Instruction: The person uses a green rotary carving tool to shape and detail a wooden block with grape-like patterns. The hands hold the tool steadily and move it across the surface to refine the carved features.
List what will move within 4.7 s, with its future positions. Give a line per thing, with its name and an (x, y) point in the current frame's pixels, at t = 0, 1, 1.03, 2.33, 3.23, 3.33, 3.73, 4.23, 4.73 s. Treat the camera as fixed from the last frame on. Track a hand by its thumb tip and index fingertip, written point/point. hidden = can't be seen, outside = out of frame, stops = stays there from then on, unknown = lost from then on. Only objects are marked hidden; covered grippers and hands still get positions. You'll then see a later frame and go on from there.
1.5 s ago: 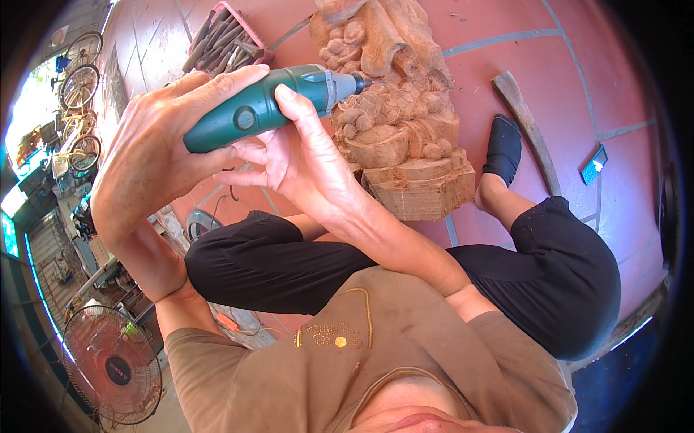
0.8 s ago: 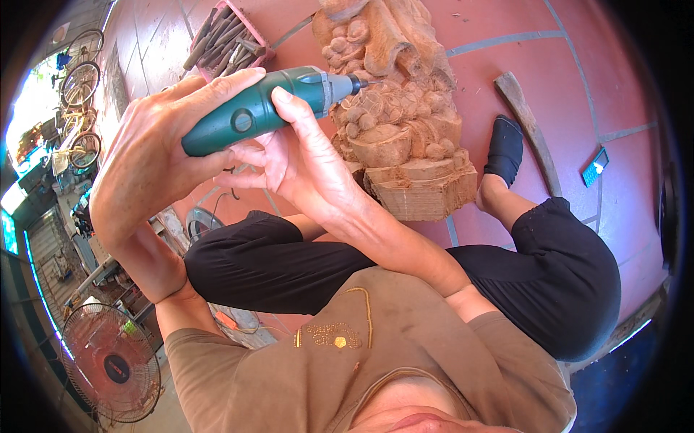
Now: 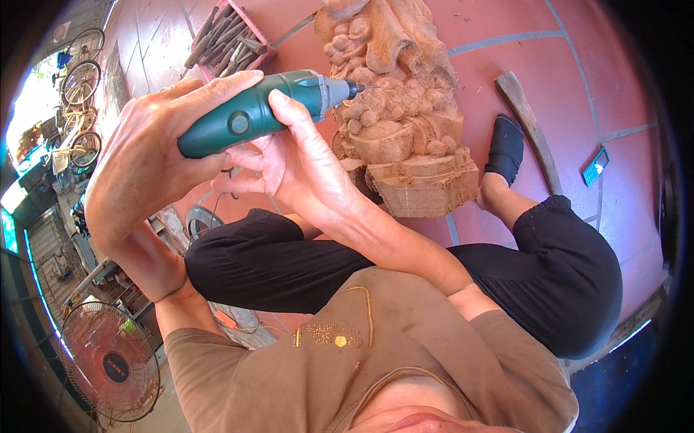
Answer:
green rotary carving tool: (265, 109) (266, 108) (267, 106) (276, 99) (273, 100) (268, 102) (266, 110) stops
left hand: (228, 155)/(255, 74) (233, 154)/(256, 68) (231, 154)/(254, 68) (241, 144)/(262, 60) (236, 145)/(261, 61) (231, 147)/(254, 64) (228, 159)/(256, 75) (237, 151)/(259, 68) (229, 151)/(256, 69)
right hand: (282, 87)/(231, 93) (285, 85)/(237, 89) (283, 86)/(236, 87) (296, 78)/(244, 79) (290, 75)/(243, 85) (283, 78)/(238, 88) (280, 89)/(234, 91) (286, 84)/(240, 88) (285, 85)/(237, 96)

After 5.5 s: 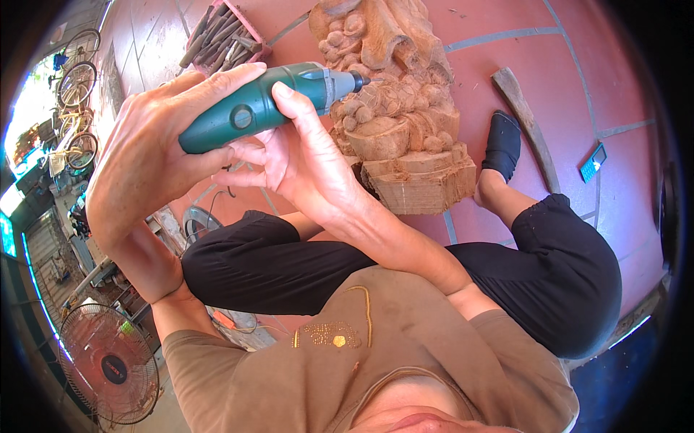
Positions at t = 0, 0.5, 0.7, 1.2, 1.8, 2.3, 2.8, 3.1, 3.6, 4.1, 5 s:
green rotary carving tool: (267, 104) (267, 104) (271, 102) (271, 101) (274, 103) (267, 106) (269, 106) (271, 105) (269, 105) (271, 104) (282, 120)
left hand: (234, 154)/(255, 67) (231, 148)/(257, 63) (236, 147)/(260, 62) (237, 149)/(262, 61) (236, 145)/(266, 61) (231, 147)/(258, 64) (227, 148)/(262, 65) (231, 148)/(265, 63) (220, 144)/(262, 64) (229, 148)/(259, 64) (238, 166)/(265, 83)
right hand: (284, 81)/(238, 84) (285, 85)/(241, 85) (288, 82)/(244, 83) (292, 79)/(240, 84) (292, 80)/(241, 87) (286, 83)/(235, 90) (288, 82)/(236, 90) (290, 82)/(238, 87) (287, 82)/(236, 87) (293, 84)/(238, 84) (287, 108)/(250, 109)

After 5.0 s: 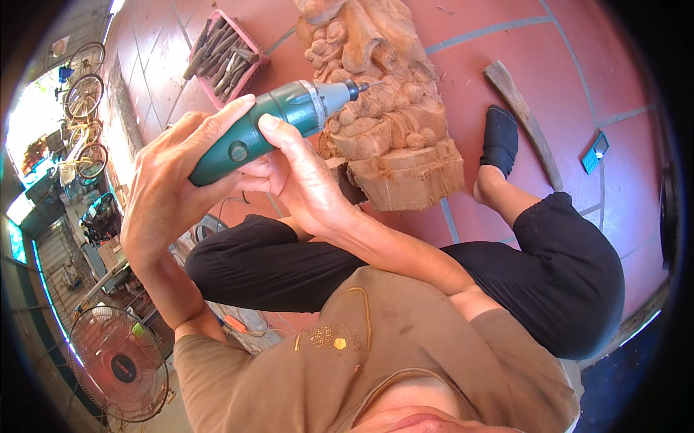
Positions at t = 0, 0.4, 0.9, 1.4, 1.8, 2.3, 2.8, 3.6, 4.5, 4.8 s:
green rotary carving tool: (267, 128) (275, 128) (278, 125) (275, 125) (271, 127) (267, 132) (266, 129) (273, 125) stops
left hand: (229, 171)/(247, 96) (237, 170)/(251, 100) (240, 166)/(256, 95) (237, 169)/(252, 97) (241, 169)/(252, 96) (233, 175)/(246, 103) (232, 174)/(245, 98) (237, 167)/(252, 95) (244, 168)/(261, 90) (240, 170)/(259, 93)
right hand: (270, 117)/(239, 119) (279, 116)/(251, 123) (281, 111)/(253, 120) (279, 112)/(250, 118) (275, 116)/(245, 122) (271, 119)/(241, 125) (268, 116)/(242, 121) (277, 110)/(249, 119) stops

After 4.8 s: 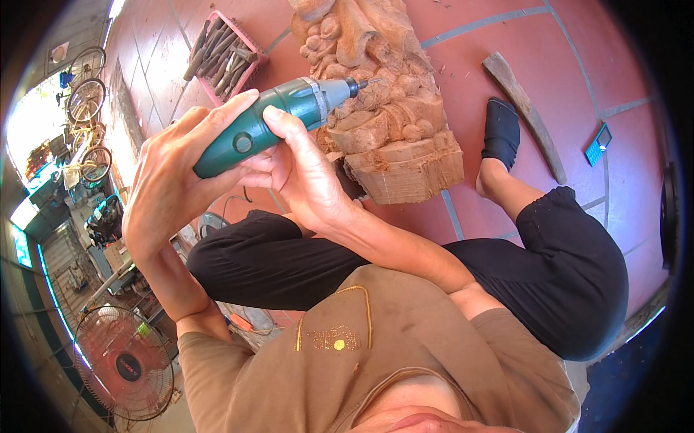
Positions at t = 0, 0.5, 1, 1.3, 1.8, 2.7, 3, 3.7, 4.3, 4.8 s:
green rotary carving tool: (270, 121) (273, 121) (275, 124) (275, 127) (274, 125) (272, 133) (270, 138) (263, 131) (265, 125) (264, 123)
left hand: (236, 166)/(252, 90) (235, 165)/(252, 90) (240, 171)/(254, 93) (240, 173)/(255, 98) (239, 171)/(256, 95) (235, 179)/(253, 102) (232, 183)/(252, 107) (229, 177)/(240, 101) (228, 174)/(244, 96) (222, 171)/(246, 91)
right hand: (274, 107)/(247, 114) (278, 108)/(249, 115) (280, 109)/(250, 117) (280, 113)/(250, 117) (278, 112)/(250, 117) (277, 120)/(245, 123) (278, 122)/(245, 128) (267, 116)/(240, 124) (269, 114)/(244, 119) (274, 102)/(242, 121)

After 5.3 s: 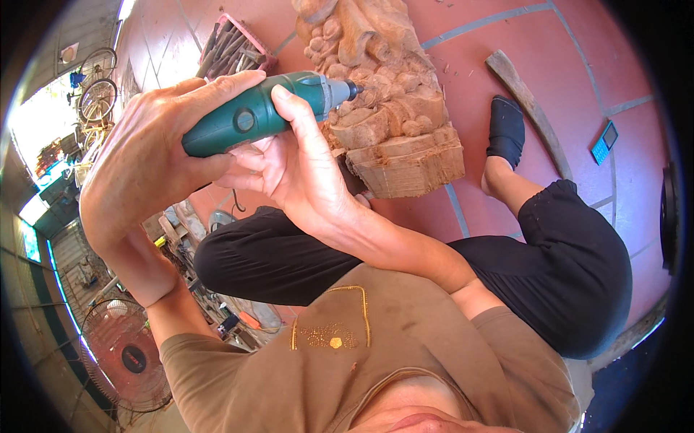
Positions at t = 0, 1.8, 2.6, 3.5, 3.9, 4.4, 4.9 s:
green rotary carving tool: (268, 109) (268, 123) (270, 116) (271, 120) (269, 129) (274, 133) (265, 127)
left hand: (232, 154)/(256, 74) (224, 169)/(251, 92) (233, 163)/(255, 86) (220, 169)/(253, 90) (239, 181)/(257, 96) (234, 182)/(258, 101) (227, 179)/(248, 91)
right hand: (285, 83)/(234, 96) (277, 97)/(246, 114) (282, 95)/(247, 106) (282, 97)/(239, 113) (288, 101)/(237, 119) (286, 108)/(246, 130) (282, 99)/(242, 124)

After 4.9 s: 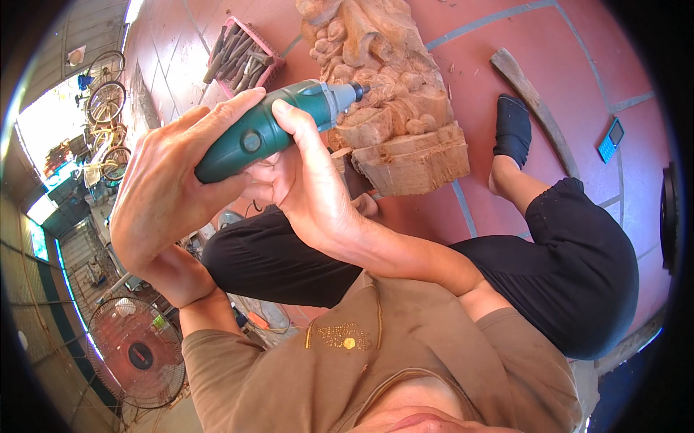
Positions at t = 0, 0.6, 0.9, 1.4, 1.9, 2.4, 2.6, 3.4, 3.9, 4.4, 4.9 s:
green rotary carving tool: (273, 124) (272, 107) (272, 102) (277, 98) (276, 100) (269, 103) (261, 115) (262, 127) stops
left hand: (236, 175)/(257, 90) (246, 157)/(260, 74) (247, 154)/(262, 64) (245, 145)/(262, 64) (236, 147)/(265, 66) (225, 154)/(254, 66) (222, 164)/(250, 79) (231, 176)/(242, 100) stops
right hand: (289, 98)/(251, 122) (292, 78)/(230, 97) (292, 71)/(231, 92) (295, 69)/(239, 91) (296, 72)/(237, 92) (293, 67)/(224, 100) (280, 83)/(220, 109) (269, 106)/(237, 123) stops

